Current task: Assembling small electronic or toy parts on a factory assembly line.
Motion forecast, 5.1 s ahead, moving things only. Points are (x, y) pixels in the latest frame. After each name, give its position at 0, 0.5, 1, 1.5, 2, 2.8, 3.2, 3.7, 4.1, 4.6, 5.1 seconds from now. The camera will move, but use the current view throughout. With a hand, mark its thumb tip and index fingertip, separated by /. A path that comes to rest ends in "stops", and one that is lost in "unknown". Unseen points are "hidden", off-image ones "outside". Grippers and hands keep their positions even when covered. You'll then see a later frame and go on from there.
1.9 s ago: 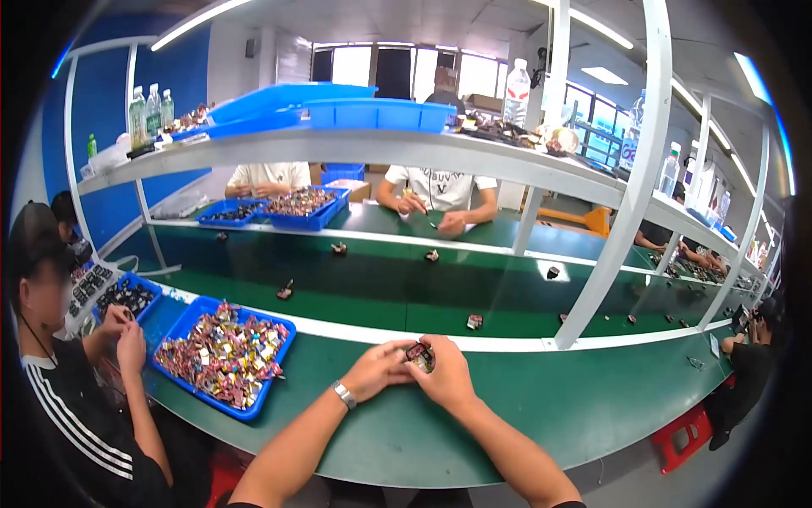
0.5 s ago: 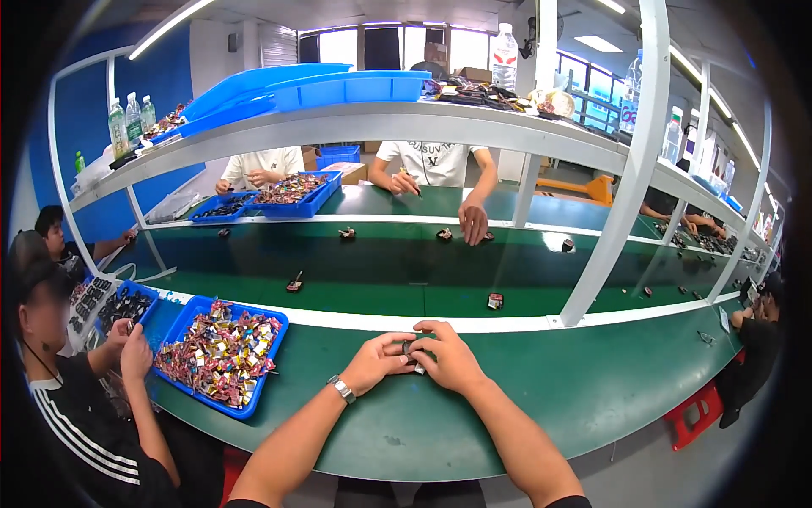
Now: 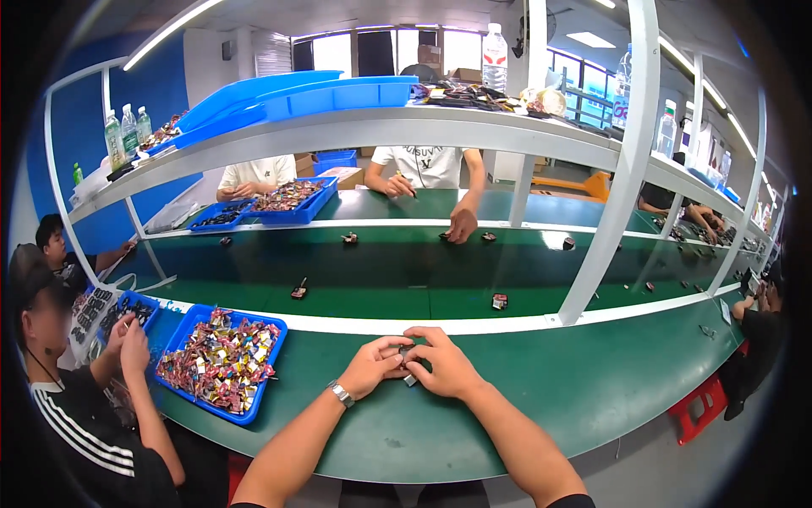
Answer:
small black electronic module with battery: (409, 362) (414, 358) (406, 360) (444, 351) (452, 349) (390, 363) (397, 361) (418, 362) (404, 348) (411, 269) (450, 272)
small black electronic module with battery: (298, 292) (298, 292) (298, 292) (298, 292) (298, 292) (298, 292) (298, 292) (298, 292) (298, 292) (298, 292) (367, 295)
left hand: (401, 356)/(409, 342) (400, 354)/(409, 341) (398, 353)/(405, 342) (396, 353)/(402, 341) (395, 352)/(404, 341) (398, 349)/(406, 337) (402, 350)/(410, 341) (400, 353)/(406, 344) (394, 347)/(397, 333) (378, 336)/(382, 332) (374, 336)/(375, 333)
right hand: (412, 365)/(412, 361) (409, 362)/(407, 356) (407, 362)/(403, 354) (406, 361)/(402, 352) (406, 363)/(402, 353) (410, 355)/(410, 348) (409, 354)/(410, 345) (414, 350)/(414, 340) (427, 340)/(427, 329) (452, 286)/(461, 279) (376, 316)/(385, 295)

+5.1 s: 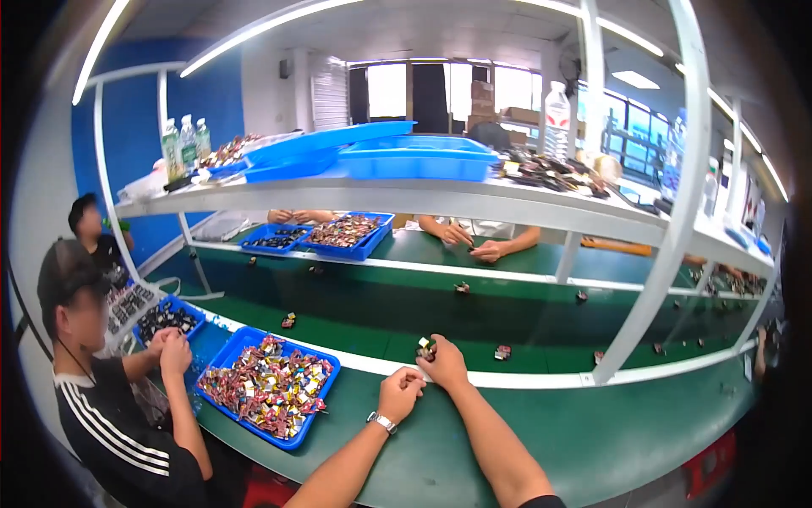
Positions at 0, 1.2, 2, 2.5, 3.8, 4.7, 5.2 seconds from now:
small black electronic module with battery: (426, 349) (447, 396) (446, 403) (459, 406) (472, 403) stops
left hand: (419, 378)/(421, 376) (432, 395)/(440, 382) (433, 402)/(443, 387) (432, 400)/(441, 390) (428, 394)/(436, 384) stops
right hand: (421, 359)/(433, 339) (442, 396)/(447, 389) (445, 403)/(443, 398) (445, 408)/(444, 404) unknown

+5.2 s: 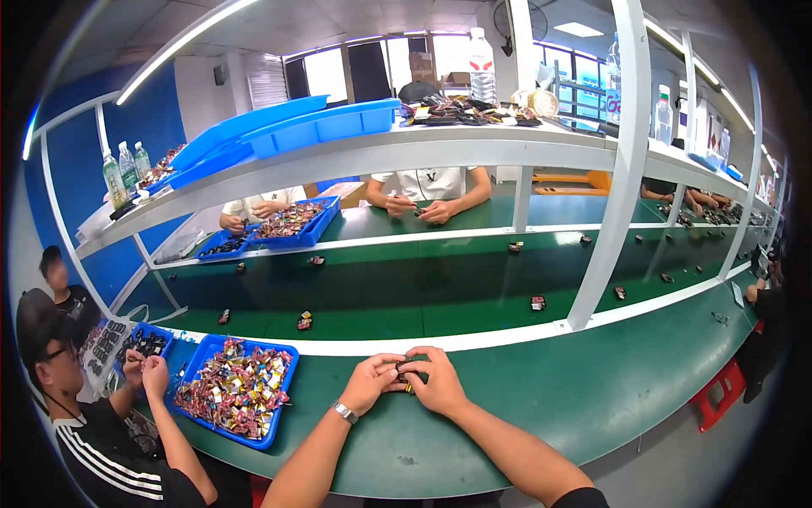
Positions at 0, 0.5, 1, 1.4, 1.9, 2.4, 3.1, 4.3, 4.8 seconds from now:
small black electronic module with battery: (406, 371) (407, 370) (404, 365) (403, 366) (402, 369) (401, 368) (403, 370) (397, 364) (443, 344)
left hand: (395, 370)/(402, 359) (398, 371)/(403, 359) (394, 369)/(398, 356) (392, 367)/(398, 357) (395, 366)/(402, 355) (397, 366)/(403, 356) (398, 368)/(404, 358) (393, 369)/(397, 355) (382, 353)/(386, 351)
right hand: (410, 375)/(406, 369) (409, 375)/(404, 369) (405, 374)/(400, 368) (402, 376)/(396, 368) (408, 372)/(406, 363) (410, 371)/(407, 362) (411, 370)/(409, 365) (404, 370)/(403, 361) (440, 349)/(446, 335)

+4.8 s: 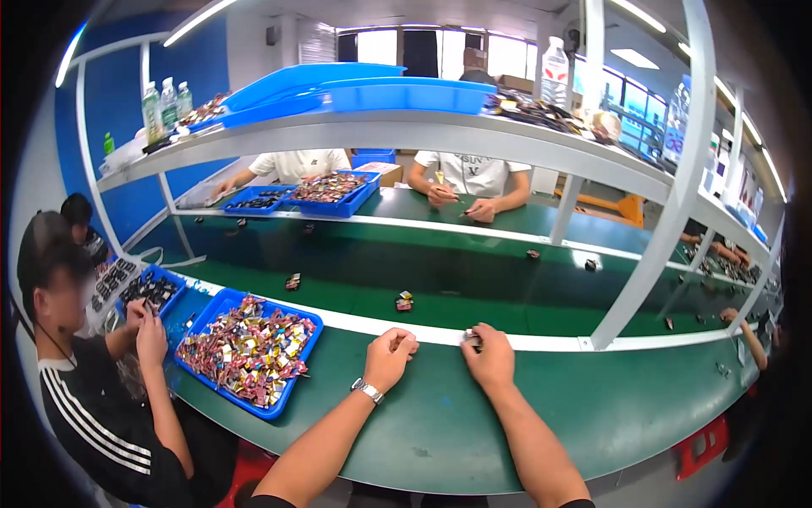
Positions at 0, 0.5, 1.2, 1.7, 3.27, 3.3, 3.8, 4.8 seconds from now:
small black electronic module with battery: (472, 339) (507, 332) (566, 318) stops
small black electronic module with yellow-edged battery: (403, 302) (403, 302) (441, 366) (437, 358) (442, 370) (443, 370) (440, 368) (439, 363)
left hand: (409, 338)/(412, 337) (413, 338)/(398, 355) (418, 338)/(422, 350) (424, 357)/(432, 340) (431, 370)/(440, 354) (432, 370)/(440, 354) (427, 365)/(437, 353) (426, 360)/(433, 350)
right hand: (466, 344)/(475, 331) (445, 305)/(465, 283) (447, 377)/(450, 342) (442, 368)/(447, 347) (441, 377)/(442, 370) (441, 378)/(441, 371) (441, 371)/(439, 364) (436, 370)/(431, 361)

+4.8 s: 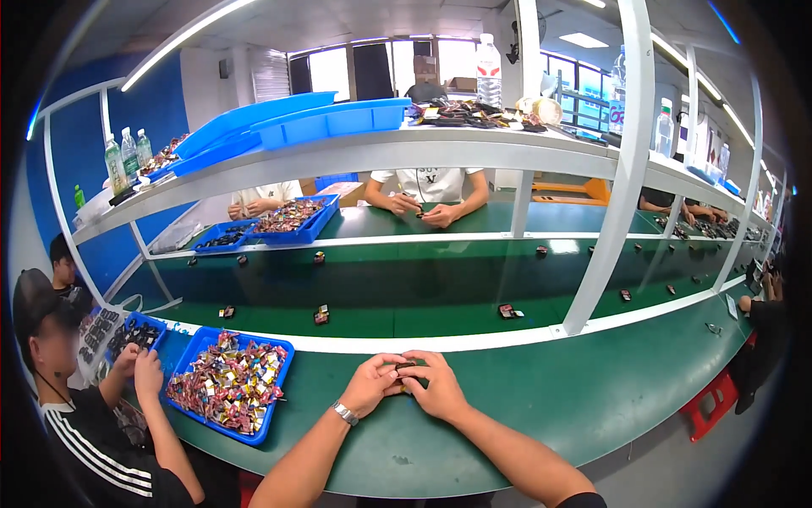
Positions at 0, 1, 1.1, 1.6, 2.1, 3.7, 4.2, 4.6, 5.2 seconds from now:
small black electronic module with yellow-edged battery: (403, 372) (404, 372) (404, 372) (404, 372) (404, 370) hidden (456, 316) stops
small black electronic module with battery: (321, 315) (321, 315) (321, 315) (321, 315) (321, 315) (321, 315) (324, 377) (387, 425) (391, 416)
left hand: (397, 370)/(402, 360) (398, 370)/(404, 358) (397, 370)/(403, 358) (399, 370)/(405, 359) (400, 369)/(405, 360) (372, 345)/(372, 346) (365, 342)/(373, 345) (394, 363)/(403, 352) (397, 365)/(401, 350)
right hand: (406, 379)/(401, 371) (410, 375)/(406, 365) (409, 374)/(407, 366) (410, 374)/(408, 366) (411, 373)/(410, 367) (401, 309)/(416, 298) (403, 363)/(405, 330) (413, 375)/(408, 347) (409, 369)/(404, 361)

